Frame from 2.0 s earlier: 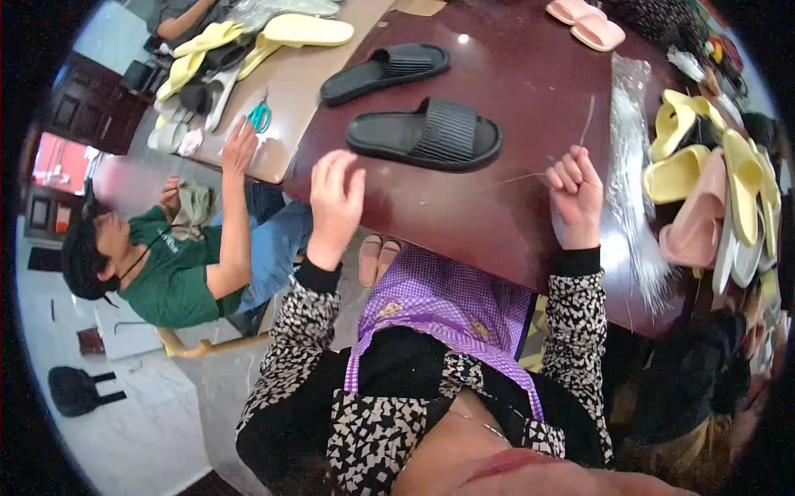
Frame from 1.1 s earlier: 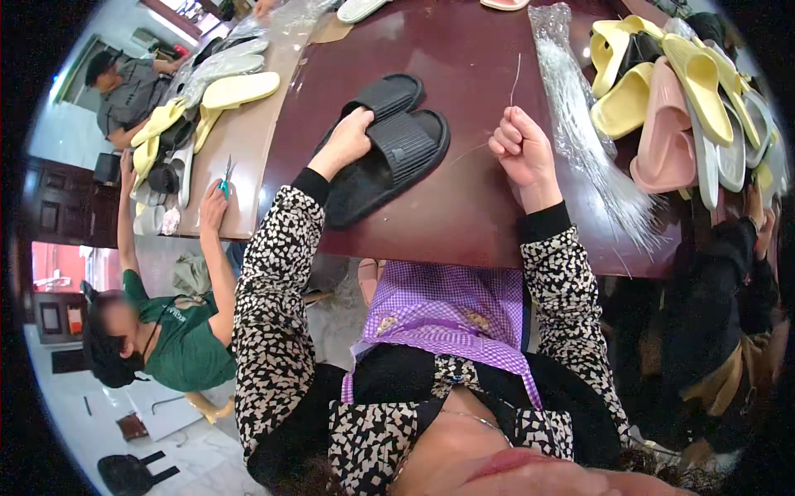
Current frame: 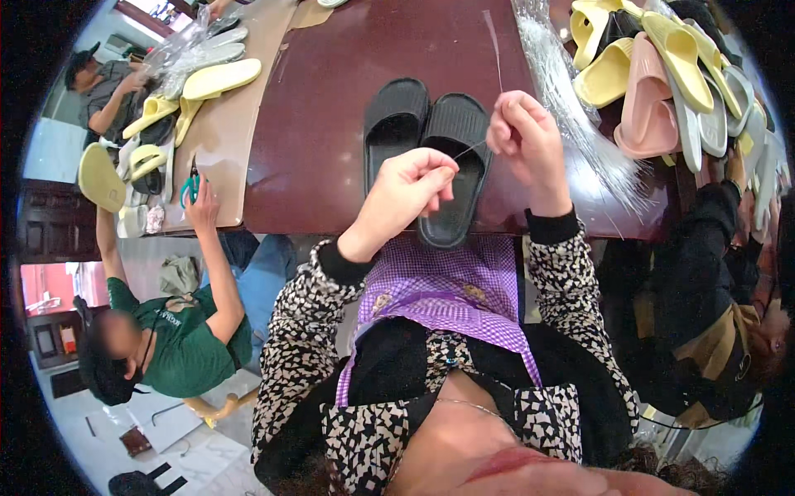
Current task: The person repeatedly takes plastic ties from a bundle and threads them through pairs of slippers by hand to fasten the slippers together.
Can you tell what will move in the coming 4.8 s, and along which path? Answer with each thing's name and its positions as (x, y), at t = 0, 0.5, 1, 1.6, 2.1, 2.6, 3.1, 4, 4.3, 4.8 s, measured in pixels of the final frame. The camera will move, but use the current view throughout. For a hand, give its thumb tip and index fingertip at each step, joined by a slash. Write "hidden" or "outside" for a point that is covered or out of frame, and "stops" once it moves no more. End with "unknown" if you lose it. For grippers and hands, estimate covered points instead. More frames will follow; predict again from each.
thin clear plastic tie: (496, 124) (464, 243) (484, 178) (452, 163) (475, 95) (439, 131) (430, 136) (393, 73) (417, 56) (445, 79)
left hand: (449, 173)/(454, 176) (421, 255)/(428, 241) (434, 216)/(435, 207) (412, 175)/(415, 168) (408, 149)/(412, 145) (405, 142)/(409, 138) (407, 141)/(410, 136) (420, 137)/(425, 127) (399, 109)/(397, 95) (439, 80)/(439, 78)
right hand: (510, 97)/(499, 107) (492, 200)/(491, 210) (496, 194)/(495, 202) (477, 171)/(487, 172) (482, 99)/(491, 102) (476, 97)/(481, 97) (461, 55)/(463, 63) (395, 73)/(408, 71) (419, 60)/(420, 63) (455, 71)/(448, 76)

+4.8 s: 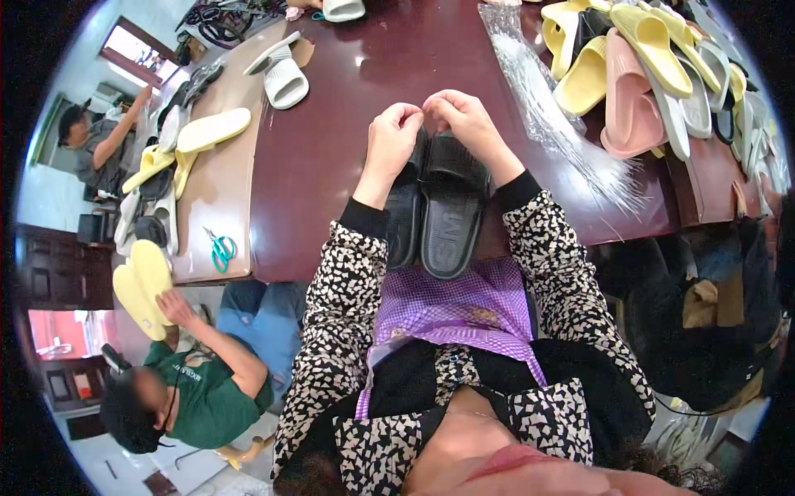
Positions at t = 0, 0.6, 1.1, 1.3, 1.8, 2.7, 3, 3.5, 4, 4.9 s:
black slipper: (452, 205) (452, 205) (452, 205) (452, 205) (452, 205) (452, 205) (452, 205) (452, 205) (452, 205) (466, 187)
thin clear plastic tie: (424, 113) (410, 104) (407, 108) (407, 107) (405, 107) (408, 106) (409, 104) (405, 115) (404, 125) (455, 110)
left hand: (419, 115)/(418, 112) (398, 107)/(400, 107) (399, 107)/(400, 108) (399, 108)/(399, 108) (402, 107)/(401, 110) (401, 108)/(399, 109) (402, 108)/(402, 106) (397, 115)/(396, 111) (396, 125)/(397, 121) (361, 119)/(360, 111)
right hand: (432, 104)/(426, 110) (420, 102)/(412, 100) (418, 109)/(415, 106) (417, 110)/(414, 106) (415, 113)/(414, 107) (418, 109)/(416, 103) (420, 106)/(419, 95) (412, 114)/(411, 96) (411, 123)/(410, 107) (453, 192)/(454, 181)

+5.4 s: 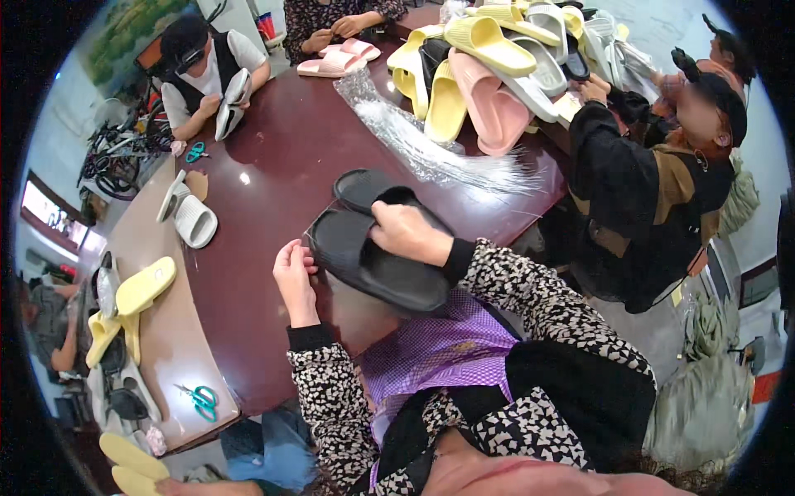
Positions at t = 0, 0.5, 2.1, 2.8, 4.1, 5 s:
thin clear plastic tie: hidden hidden (466, 165) (539, 210) (507, 245) (364, 218)
yellow slipper: hidden hidden hidden hidden (199, 469) (258, 304)
left hand: (298, 244)/(301, 239) (302, 244)/(306, 240) (303, 246)/(306, 241) (300, 254)/(304, 249) (360, 322)/(358, 316) (269, 304)/(259, 310)
right hand: (376, 226)/(381, 218) outside (466, 173)/(467, 163) (540, 213)/(538, 211) (506, 222)/(501, 218) (367, 229)/(364, 229)

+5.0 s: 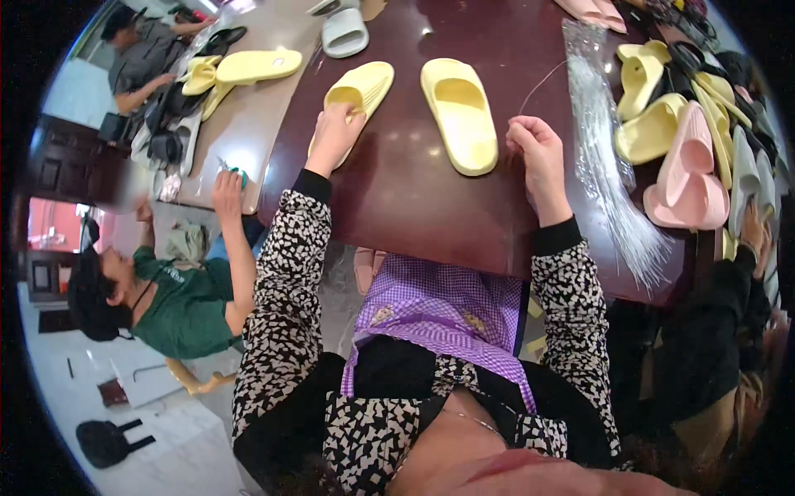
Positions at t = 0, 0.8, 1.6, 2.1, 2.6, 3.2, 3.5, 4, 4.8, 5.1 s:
thin clear plastic tie: (519, 114) (510, 135) (494, 154) (463, 200) (441, 229) (412, 219) (409, 217) (402, 221) (484, 152) (513, 105)
yellow slipper: (353, 105) (420, 109) (420, 134) stops
yellow slipper: (460, 115) (475, 121) (484, 153) stops
left hand: (363, 112)/(349, 111) (451, 104)/(438, 104) (477, 151)/(484, 138) (440, 205)/(442, 200) (425, 234)/(425, 230) (411, 235)/(410, 233) (405, 233)/(407, 231) (401, 238)/(401, 238) (468, 165)/(463, 167) (471, 164)/(466, 167)
right hand: (513, 125)/(510, 122) (510, 127)/(506, 126) (494, 155)/(493, 154) (496, 197)/(489, 189) (469, 235)/(463, 224) (435, 229)/(434, 220) (430, 218)/(430, 213) (429, 225)/(426, 221) (497, 147)/(496, 143) (522, 101)/(529, 106)

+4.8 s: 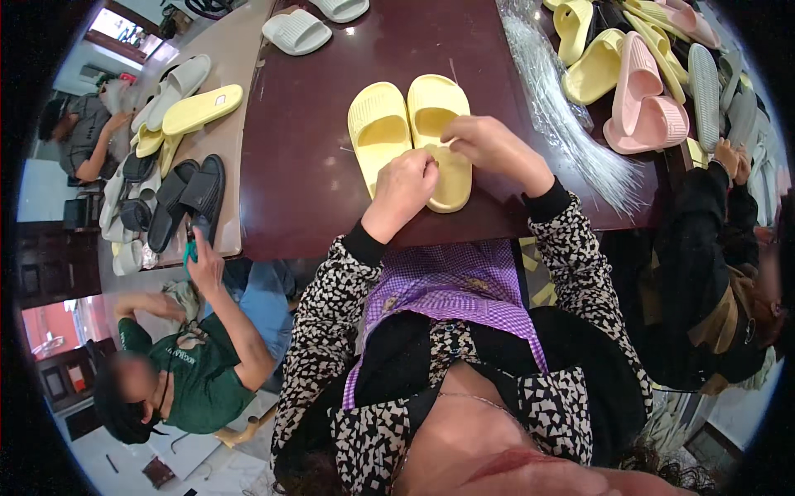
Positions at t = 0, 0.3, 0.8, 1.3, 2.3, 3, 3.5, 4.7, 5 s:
thin clear plastic tie: (443, 146) (459, 90) (453, 78) (458, 84) (388, 83) (425, 84) (419, 73) (400, 92) (406, 98)
left hand: (432, 164)/(428, 166) (435, 161)/(430, 166) (438, 167)/(434, 169) (418, 166)/(416, 167) (392, 143)/(392, 140) (419, 103)/(421, 99) (400, 86)/(405, 87) (392, 90)/(395, 93) (401, 95)/(402, 97)
right hand: (455, 138)/(452, 134) (466, 82)/(475, 85) (454, 75)/(459, 77) (458, 85)/(461, 84) (401, 83)/(403, 83) (430, 94)/(428, 91) (429, 76)/(424, 73) (412, 94)/(411, 93) (415, 97)/(414, 99)

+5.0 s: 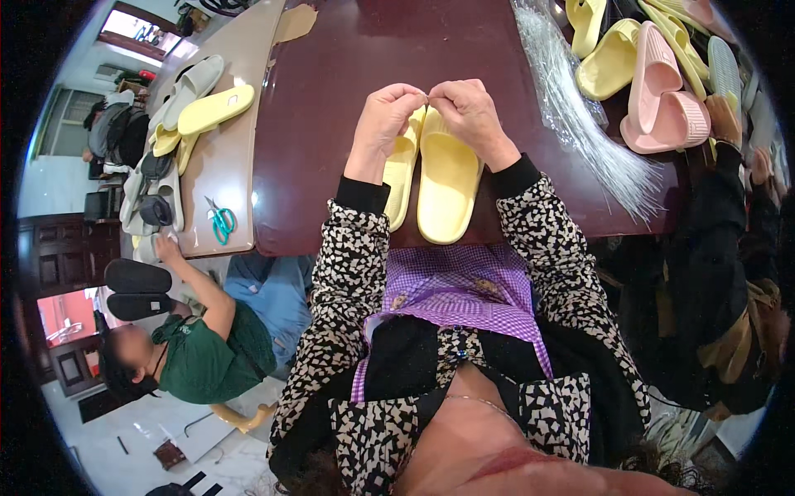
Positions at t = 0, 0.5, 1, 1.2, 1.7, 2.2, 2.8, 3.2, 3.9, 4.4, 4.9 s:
thin clear plastic tie: (427, 98) (439, 88) (439, 88) (461, 83) hidden hidden hidden hidden hidden hidden hidden
yellow slipper: (400, 171) (400, 171) (400, 171) (424, 142) (548, 49) hidden hidden hidden hidden hidden hidden
yellow slipper: (450, 174) (450, 174) (472, 155) (481, 151) (596, 43) hidden hidden hidden hidden hidden hidden
thin clear plastic tie: hidden hidden hidden hidden hidden hidden (604, 149) (619, 181) (485, 231) (410, 250) (426, 219)
left hand: (422, 95)/(423, 97) (386, 95)/(385, 86) (372, 123)/(372, 116) (383, 117)/(385, 110) (385, 122)/(386, 115) (396, 119)/(398, 112) (390, 120)/(392, 113) (388, 122)/(390, 115) (474, 235)/(478, 226) (409, 252)/(416, 252) (397, 260)/(404, 260)
right hand: (436, 97)/(435, 99) (460, 80)/(458, 76) (440, 153)/(455, 147) (444, 138)/(463, 139) (574, 54)/(586, 60) (636, 117)/(636, 116) (603, 150)/(606, 150) (622, 187)/(625, 187) (497, 232)/(493, 227) (417, 248)/(411, 251) (432, 184)/(430, 185)

